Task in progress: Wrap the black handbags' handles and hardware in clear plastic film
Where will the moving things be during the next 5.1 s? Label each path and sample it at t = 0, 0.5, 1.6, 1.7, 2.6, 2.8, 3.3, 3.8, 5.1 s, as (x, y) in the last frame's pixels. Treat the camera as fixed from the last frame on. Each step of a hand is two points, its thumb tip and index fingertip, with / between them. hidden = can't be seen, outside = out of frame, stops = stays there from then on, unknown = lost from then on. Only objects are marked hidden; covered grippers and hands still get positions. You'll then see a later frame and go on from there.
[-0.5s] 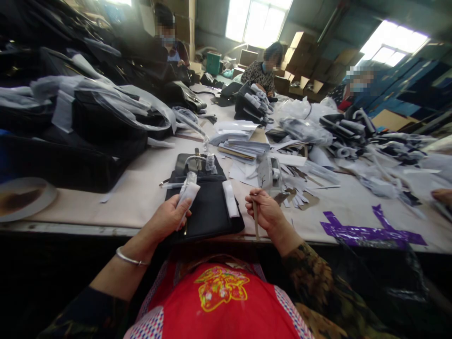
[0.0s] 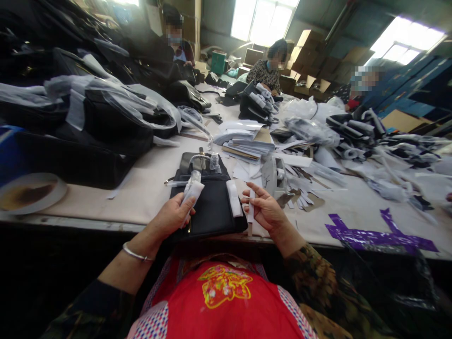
film-wrapped short handbag strap: (193, 189) (190, 190) (182, 192) (182, 192) (182, 191) (184, 190) (180, 192) stops
narrow white cardboard strip: (251, 209) (240, 209) (211, 201) (212, 204) (183, 209) (185, 210) (180, 210) (178, 213) (176, 215)
left hand: (196, 197)/(192, 204) (193, 195)/(192, 203) (183, 193)/(186, 202) (183, 193)/(186, 202) (181, 195)/(188, 204) (182, 196)/(191, 207) (178, 195)/(187, 209) (172, 198)/(186, 210) (179, 195)/(186, 207)
right hand: (249, 201)/(250, 184) (234, 199)/(231, 192) (206, 198)/(210, 199) (206, 201)/(210, 202) (193, 199)/(194, 201) (188, 201)/(192, 200) (181, 199)/(191, 201) (184, 207)/(191, 203) (191, 201)/(188, 206)

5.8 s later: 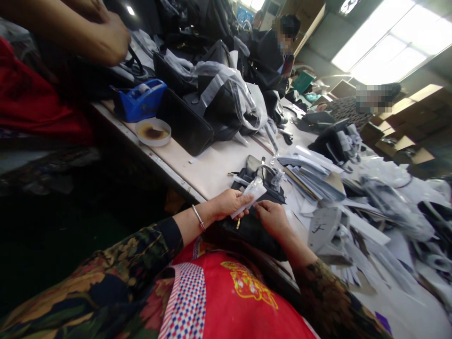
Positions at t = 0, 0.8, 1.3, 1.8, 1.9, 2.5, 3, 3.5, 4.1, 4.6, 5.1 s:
left hand: (257, 195)/(251, 205) (258, 197)/(251, 206) (258, 197)/(251, 207) (264, 202)/(252, 212) (264, 202)/(251, 212) (263, 212)/(249, 217) (260, 215)/(253, 211) (259, 208)/(253, 205) (258, 202)/(251, 206) (261, 202)/(252, 206) (257, 205)/(253, 207)
right hand: (256, 206)/(254, 213) (255, 204)/(255, 207) (266, 211)/(260, 207) (259, 203)/(256, 206) (257, 202)/(257, 205) (257, 212)/(247, 193) (253, 207)/(249, 195) (252, 199)/(249, 193) (251, 201)/(247, 194) (253, 203)/(249, 195) (248, 192)/(248, 190)

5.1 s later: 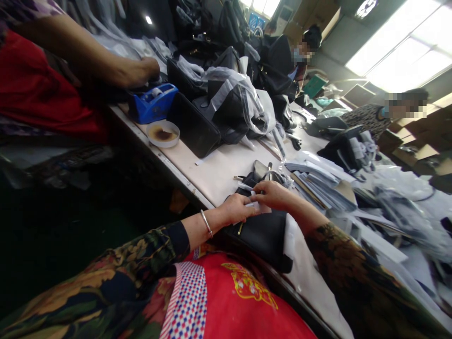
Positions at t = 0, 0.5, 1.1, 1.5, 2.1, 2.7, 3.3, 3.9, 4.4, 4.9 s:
film-wrapped short handbag strap: (256, 202) (249, 200) (253, 201) (252, 200) (252, 202) (260, 202) (261, 200) (265, 201) stops
right hand: (252, 197)/(253, 195) (250, 196)/(254, 203) (256, 203)/(253, 202) (258, 203)/(257, 208) (259, 208)/(259, 209) (262, 215)/(257, 208) (261, 210)/(256, 203) (411, 274)/(404, 272) (357, 262)/(356, 265) (355, 276)/(354, 282)

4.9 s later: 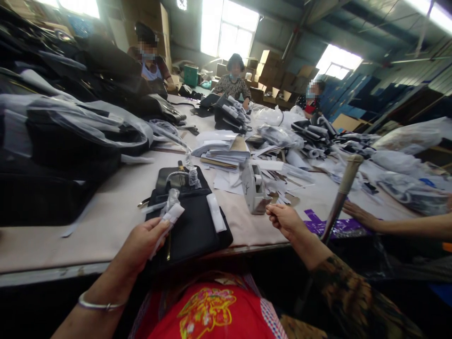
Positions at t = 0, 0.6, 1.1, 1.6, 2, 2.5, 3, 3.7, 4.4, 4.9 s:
film-wrapped short handbag strap: (172, 212) (180, 211) (181, 212) (182, 213) (184, 215) (170, 208) (167, 209) (168, 209) (169, 214) (169, 214)
left hand: (173, 220)/(172, 225) (170, 225)/(174, 229) (169, 228)/(173, 227) (168, 231)/(169, 232) (167, 231)/(169, 231) (155, 222)/(159, 233) (147, 222)/(155, 229) (164, 222)/(156, 216) (198, 166)/(196, 170) (204, 183)/(201, 183)
right hand: (265, 205)/(268, 208) (189, 237)/(193, 243) (167, 224)/(174, 231) (163, 227)/(178, 231) (164, 232)/(177, 232) (148, 225)/(164, 225) (159, 222)/(163, 223) (192, 223)/(187, 220) (224, 223)/(220, 219) (219, 182)/(215, 184)

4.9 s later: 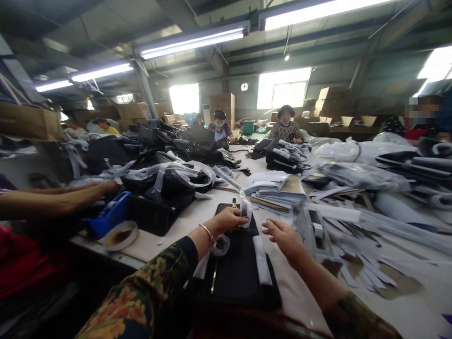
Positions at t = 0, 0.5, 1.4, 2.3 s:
long black strap in plastic sleeve: (245, 211) (248, 207) (244, 249) (237, 215)
left hand: (251, 221)/(249, 221) (234, 244)/(234, 241) (238, 200)/(264, 228) (237, 202)/(240, 203)
right hand: (265, 222)/(262, 224) (256, 172)/(255, 173) (245, 203)/(241, 192) (241, 234)/(245, 245)

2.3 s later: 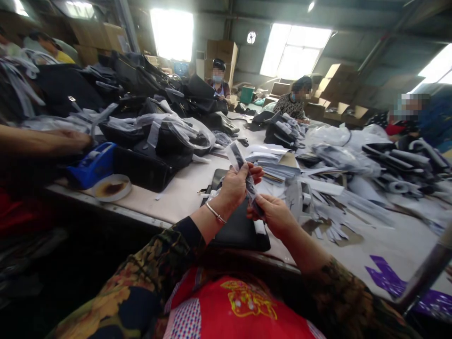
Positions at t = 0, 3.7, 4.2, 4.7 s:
long black strap in plastic sleeve: (245, 177) hidden (375, 274) (328, 255)
left hand: (248, 164)/(251, 166) (318, 235)/(322, 238) (330, 243)/(343, 237) (319, 224)/(317, 228)

